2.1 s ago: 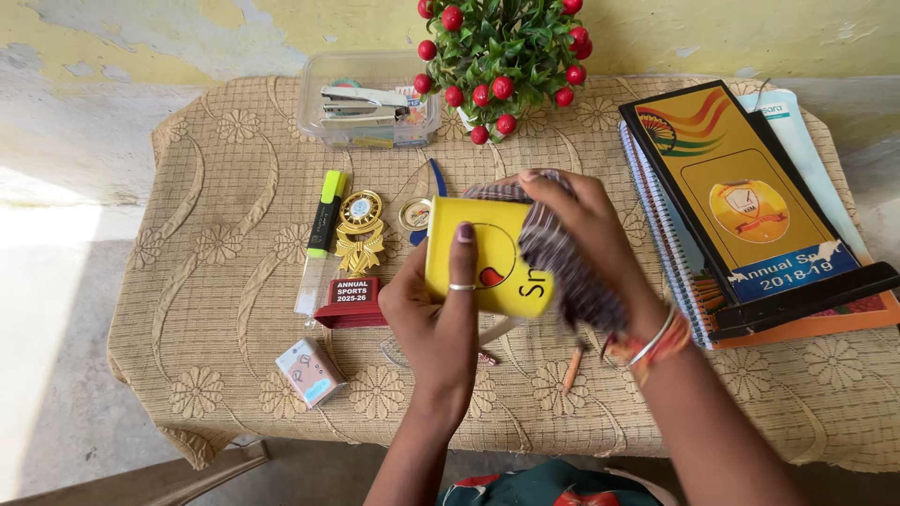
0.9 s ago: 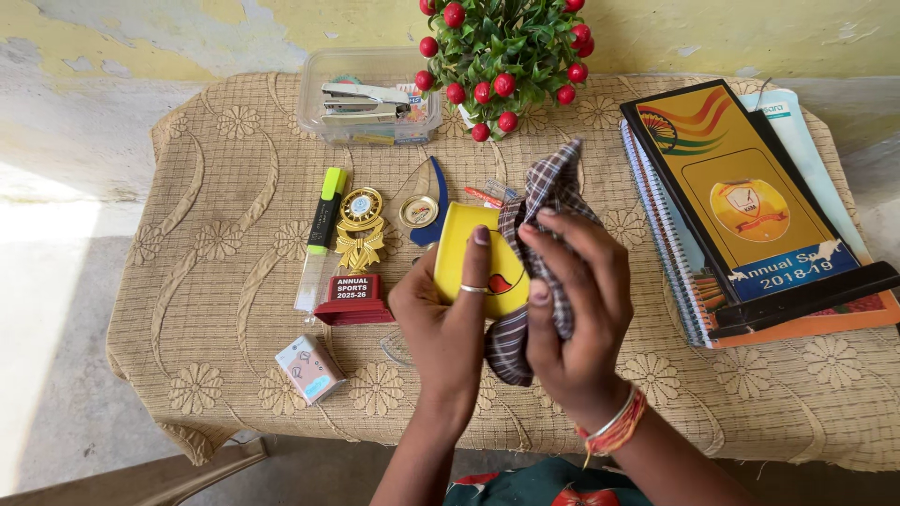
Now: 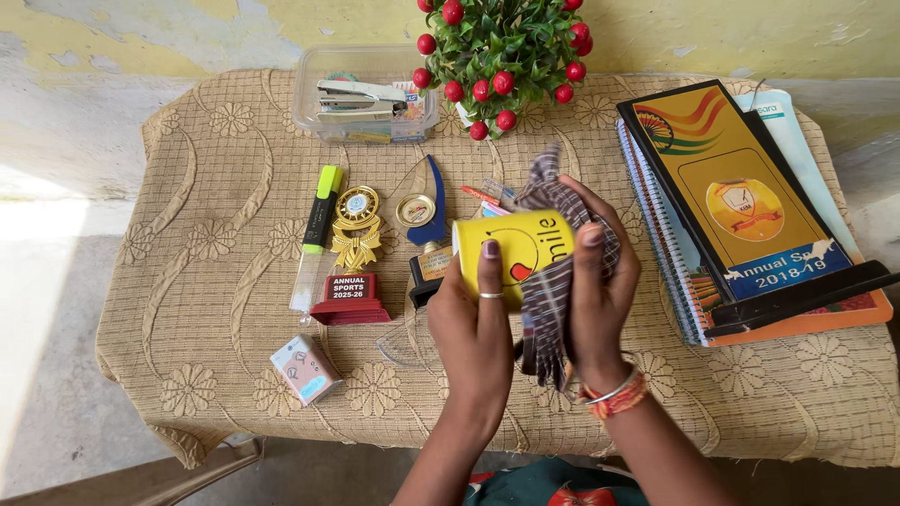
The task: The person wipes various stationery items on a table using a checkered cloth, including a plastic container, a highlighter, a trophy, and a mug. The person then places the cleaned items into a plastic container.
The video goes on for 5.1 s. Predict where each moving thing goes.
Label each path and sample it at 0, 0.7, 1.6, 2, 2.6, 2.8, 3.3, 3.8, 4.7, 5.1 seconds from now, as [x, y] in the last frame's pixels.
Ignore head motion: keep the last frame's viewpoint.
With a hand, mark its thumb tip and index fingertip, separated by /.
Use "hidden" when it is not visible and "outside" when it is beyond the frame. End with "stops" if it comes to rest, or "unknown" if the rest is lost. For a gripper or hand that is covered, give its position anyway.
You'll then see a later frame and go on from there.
yellow and white smiley mug: [515, 260] [523, 294] [512, 281] [491, 263] [481, 275] [523, 295] [518, 300] [480, 278] [529, 260] [508, 268]
checkered cloth: [555, 274] [569, 270] [529, 221] [518, 246] [491, 233] [477, 225] [487, 229] [492, 240] [562, 314] [562, 280]
left hand: [489, 249]/[505, 257] [499, 280]/[512, 291] [471, 237]/[483, 285] [485, 240]/[502, 279] [486, 268]/[492, 288] [481, 275]/[484, 315] [472, 278]/[470, 323] [477, 269]/[482, 298] [504, 241]/[505, 254] [478, 248]/[492, 276]
right hand: [583, 236]/[565, 207] [507, 244]/[481, 202] [505, 262]/[530, 211] [526, 247]/[521, 209] [520, 230]/[500, 200] [471, 186]/[451, 202] [505, 201]/[500, 244] [510, 230]/[505, 220] [602, 286]/[588, 252] [591, 234]/[556, 204]

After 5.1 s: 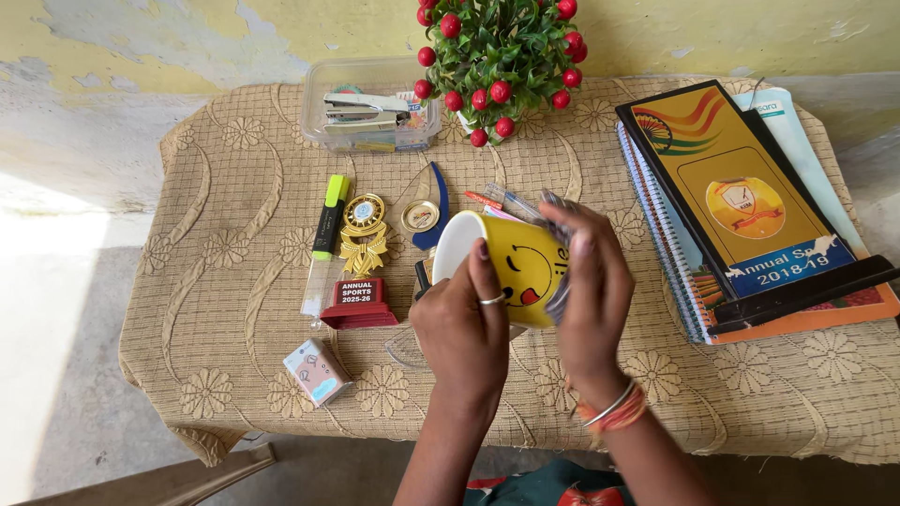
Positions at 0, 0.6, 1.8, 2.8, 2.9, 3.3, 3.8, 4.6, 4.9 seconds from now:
yellow and white smiley mug: [506, 270] [504, 284] [500, 322] [492, 336] [482, 327] [504, 326] [482, 302] [475, 251] [469, 265]
checkered cloth: [560, 281] [569, 266] [521, 251] [507, 295] [514, 274] [504, 296] [537, 266] [587, 187] hidden
left hand: [477, 251]/[492, 278] [429, 254]/[481, 295] [411, 249]/[436, 305] [430, 239]/[448, 264] [417, 235]/[435, 268] [444, 234]/[473, 249] [428, 226]/[472, 230] [404, 231]/[445, 220] [407, 229]/[446, 221]
right hand: [587, 236]/[553, 207] [567, 235]/[542, 211] [487, 205]/[453, 238] [443, 240]/[450, 257] [468, 226]/[457, 239] [457, 247]/[477, 260] [491, 234]/[486, 230] [612, 157]/[637, 146] [480, 367]/[484, 273]

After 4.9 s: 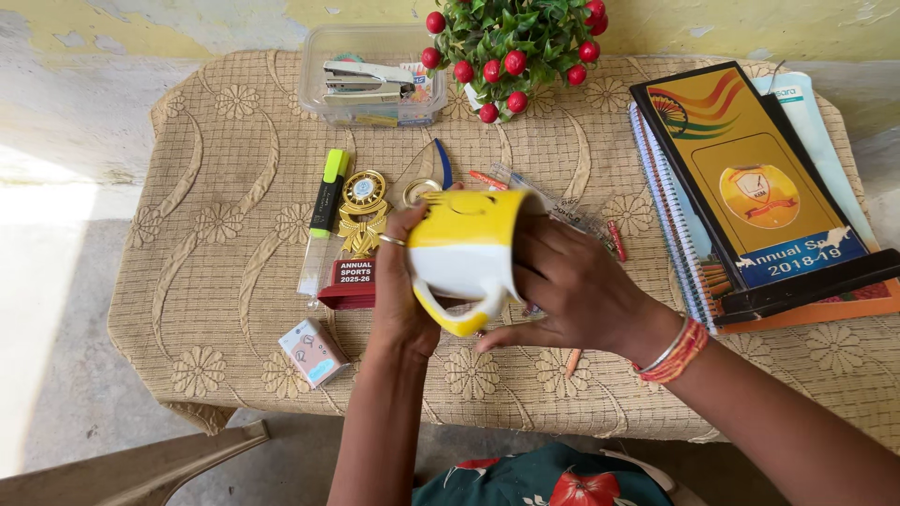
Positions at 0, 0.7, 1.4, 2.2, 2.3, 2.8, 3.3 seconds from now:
yellow and white smiley mug: [471, 246] [443, 251] [471, 247] [475, 248] [475, 247] [474, 260] [479, 257]
left hand: [406, 207]/[447, 199] [396, 205]/[452, 188] [422, 200]/[455, 201] [426, 205]/[459, 189] [425, 201]/[460, 189] [428, 213]/[460, 196] [434, 216]/[459, 208]
right hand: [481, 352]/[488, 255] [508, 294]/[479, 261] [478, 324]/[464, 258] [472, 323]/[466, 253] [464, 347]/[459, 254] [477, 335]/[464, 261] [468, 320]/[454, 266]

